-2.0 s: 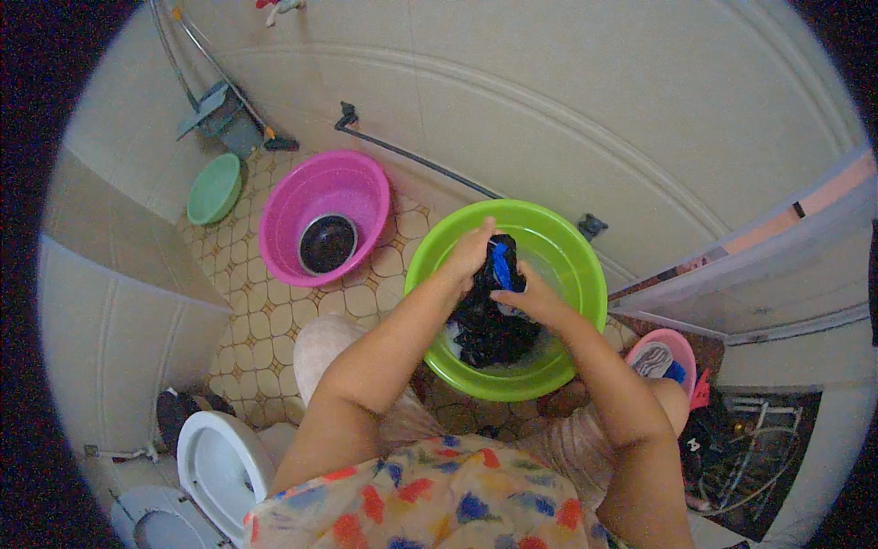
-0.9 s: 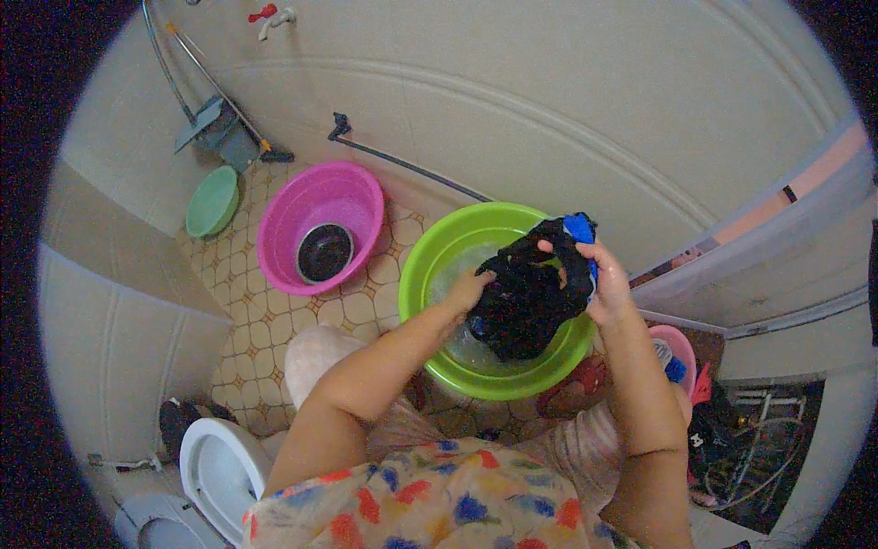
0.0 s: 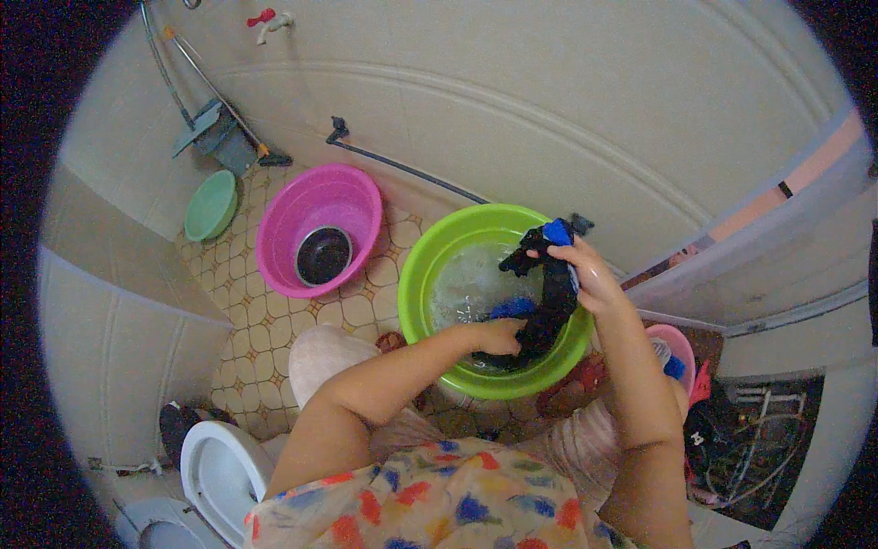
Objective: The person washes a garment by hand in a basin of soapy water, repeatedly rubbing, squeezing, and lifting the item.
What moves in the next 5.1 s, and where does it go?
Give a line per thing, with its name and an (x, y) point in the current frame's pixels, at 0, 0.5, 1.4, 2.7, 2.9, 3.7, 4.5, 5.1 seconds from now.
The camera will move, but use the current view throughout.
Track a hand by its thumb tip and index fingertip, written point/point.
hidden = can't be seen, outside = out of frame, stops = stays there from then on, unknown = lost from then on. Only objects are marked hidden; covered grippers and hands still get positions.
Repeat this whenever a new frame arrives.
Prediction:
black garment with blue and white trim: (543, 305) (512, 305) (495, 322) (497, 317) (493, 328) (497, 318) (479, 336) (494, 316)
left hand: (519, 355)/(530, 340) (507, 340)/(516, 325) (476, 258)/(479, 258) (479, 273)/(480, 260) (485, 253)/(496, 257) (489, 269)/(484, 256) (473, 246)/(491, 254) (487, 258)/(484, 248)
right hand: (553, 249)/(546, 234) (518, 265)/(525, 240) (496, 271)/(504, 264) (514, 288)/(524, 267) (489, 283)/(497, 277) (508, 265)/(523, 258) (459, 293)/(473, 286) (514, 247)/(516, 256)

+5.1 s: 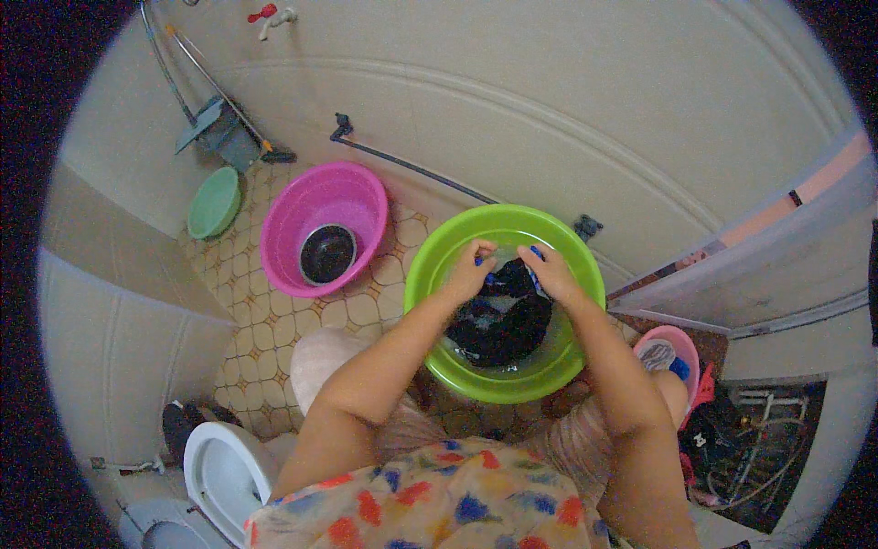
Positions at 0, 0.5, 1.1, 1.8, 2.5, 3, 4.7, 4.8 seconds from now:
left hand: (496, 259)/(494, 249) (509, 260)/(510, 244) (481, 252)/(471, 225) (487, 260)/(493, 252) (515, 263)/(529, 268) (477, 272)/(479, 263) (497, 257)/(502, 262) (497, 251)/(508, 259)
right hand: (524, 249)/(525, 257) (531, 254)/(524, 264) (538, 278)/(540, 267) (520, 267)/(528, 255) (515, 262)/(523, 253) (516, 288)/(524, 261) (509, 271)/(522, 256) (501, 272)/(511, 260)

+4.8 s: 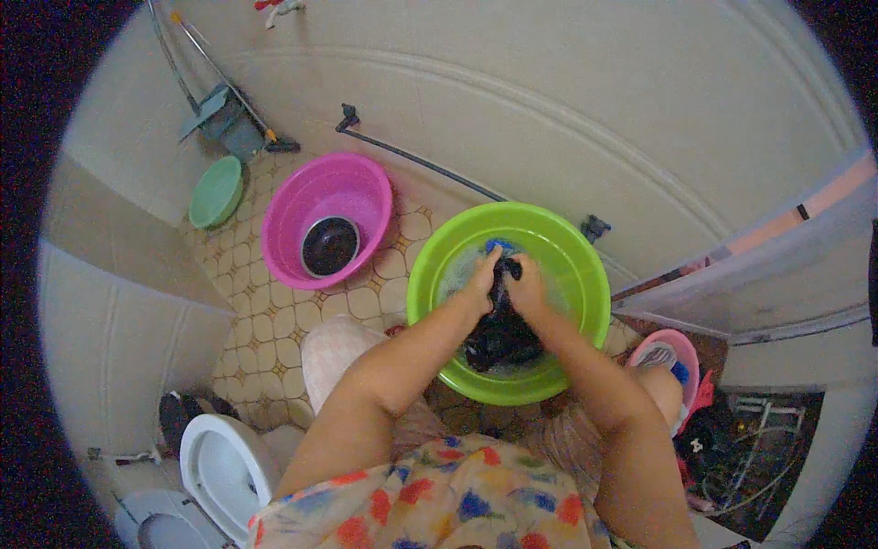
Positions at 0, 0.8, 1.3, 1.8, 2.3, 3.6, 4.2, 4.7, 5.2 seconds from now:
black garment with blue and white trim: (502, 323) (503, 305) (505, 295) (509, 313) (497, 302) (509, 292) (502, 322) (486, 333) (491, 341)
left hand: (498, 250)/(509, 258) (478, 230)/(496, 240) (483, 252)/(487, 220) (499, 295)/(513, 268) (475, 278)/(492, 255) (478, 242)/(471, 226) (491, 281)/(490, 260) (492, 243)/(501, 254) (491, 257)/(507, 266)
right hand: (502, 272)/(513, 259) (520, 254)/(523, 249) (550, 272)/(554, 276) (536, 272)/(536, 267) (531, 301)/(523, 296) (548, 263)/(551, 250) (523, 281)/(525, 266) (471, 283)/(482, 282) (478, 291)/(486, 285)

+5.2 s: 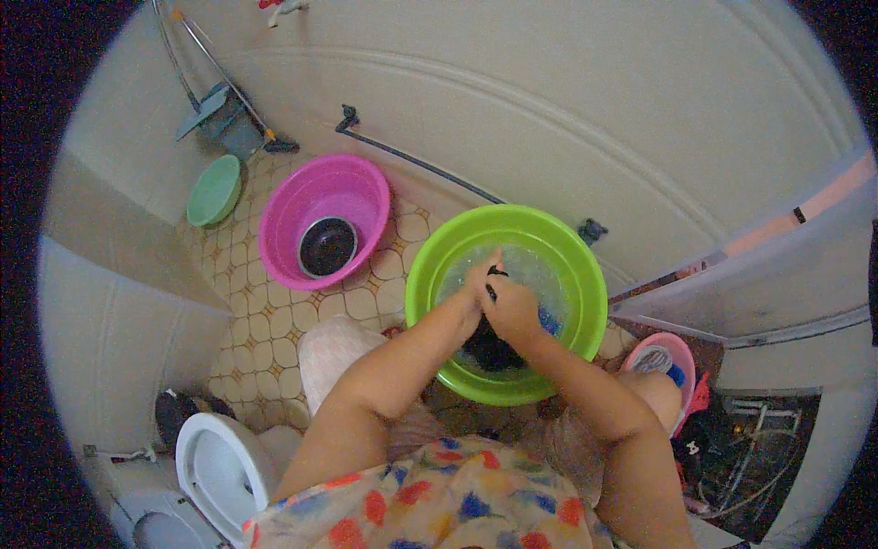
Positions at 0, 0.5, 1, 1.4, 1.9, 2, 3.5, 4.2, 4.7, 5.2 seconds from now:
black garment with blue and white trim: (491, 340) (502, 337) (502, 320) (504, 318) (509, 329) (500, 334) (503, 335) (499, 336) (511, 315) (504, 324)
left hand: (494, 257)/(509, 267) (513, 258)/(531, 270) (485, 281)/(487, 259) (500, 257)/(496, 254) (502, 256)/(519, 264) (501, 254)/(519, 265) (499, 257)/(513, 264) (504, 251)/(517, 260) (509, 247)/(511, 253) (495, 276)/(484, 261)
right hand: (480, 290)/(488, 285) (496, 268)/(504, 270) (516, 283)/(532, 266) (515, 266)/(524, 257) (505, 259)/(510, 265) (499, 266)/(505, 269) (498, 263)/(504, 266) (497, 272)/(505, 278) (524, 248)/(532, 256) (515, 276)/(527, 268)

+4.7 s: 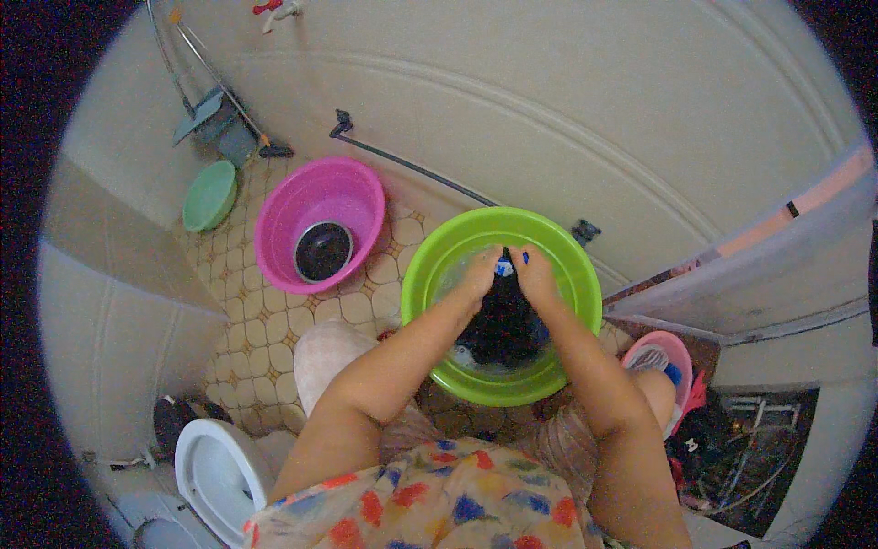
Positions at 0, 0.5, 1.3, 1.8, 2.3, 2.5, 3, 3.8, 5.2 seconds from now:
black garment with blue and white trim: (502, 317) (496, 327) (483, 342) (490, 343) (496, 307) (499, 309) (485, 298) (496, 319) (503, 318)
left hand: (499, 249)/(501, 255) (485, 279)/(474, 265) (489, 252)/(499, 263) (496, 254)/(510, 268) (492, 248)/(495, 249) (510, 274)/(507, 260) (470, 223)/(491, 237) (482, 281)/(481, 257) (494, 248)/(494, 254)
right hand: (513, 250)/(521, 257) (505, 278)/(517, 269) (470, 284)/(478, 286) (476, 293)/(482, 293) (541, 245)/(534, 250) (540, 250)/(534, 256) (510, 303)/(502, 291) (515, 280)/(518, 262) (510, 256)/(523, 255)

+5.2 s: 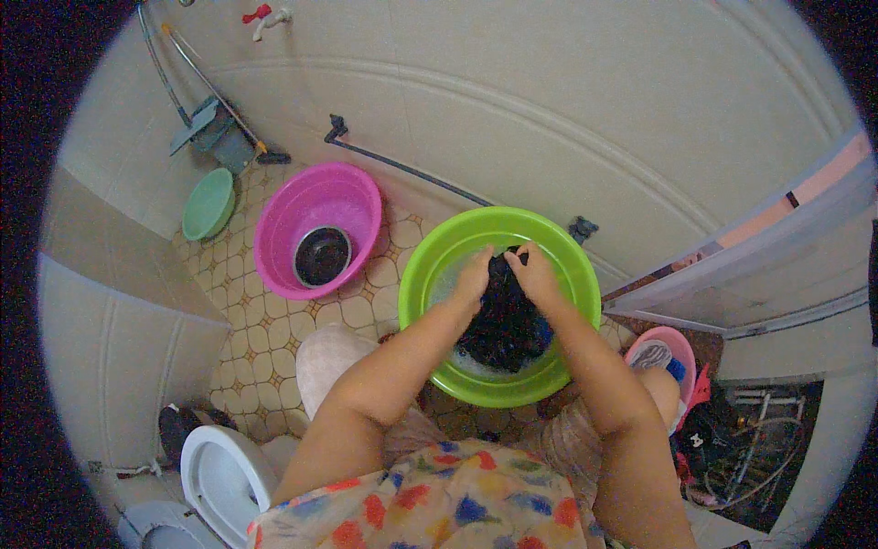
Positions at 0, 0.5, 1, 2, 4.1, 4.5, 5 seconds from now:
black garment with blue and white trim: (503, 317) (502, 323) (490, 338) (511, 323) (505, 314) (499, 322) (491, 340)
left hand: (492, 248)/(493, 254) (489, 273)/(485, 266) (491, 251)/(507, 255) (503, 254)/(517, 260) (492, 255)/(489, 249) (474, 265)/(482, 261) (487, 250)/(500, 261)
right hand: (509, 255)/(522, 254) (517, 288)/(523, 267) (471, 279)/(480, 275) (506, 247)/(510, 249) (513, 259)/(527, 249) (509, 280)/(517, 261) (477, 284)/(488, 283)

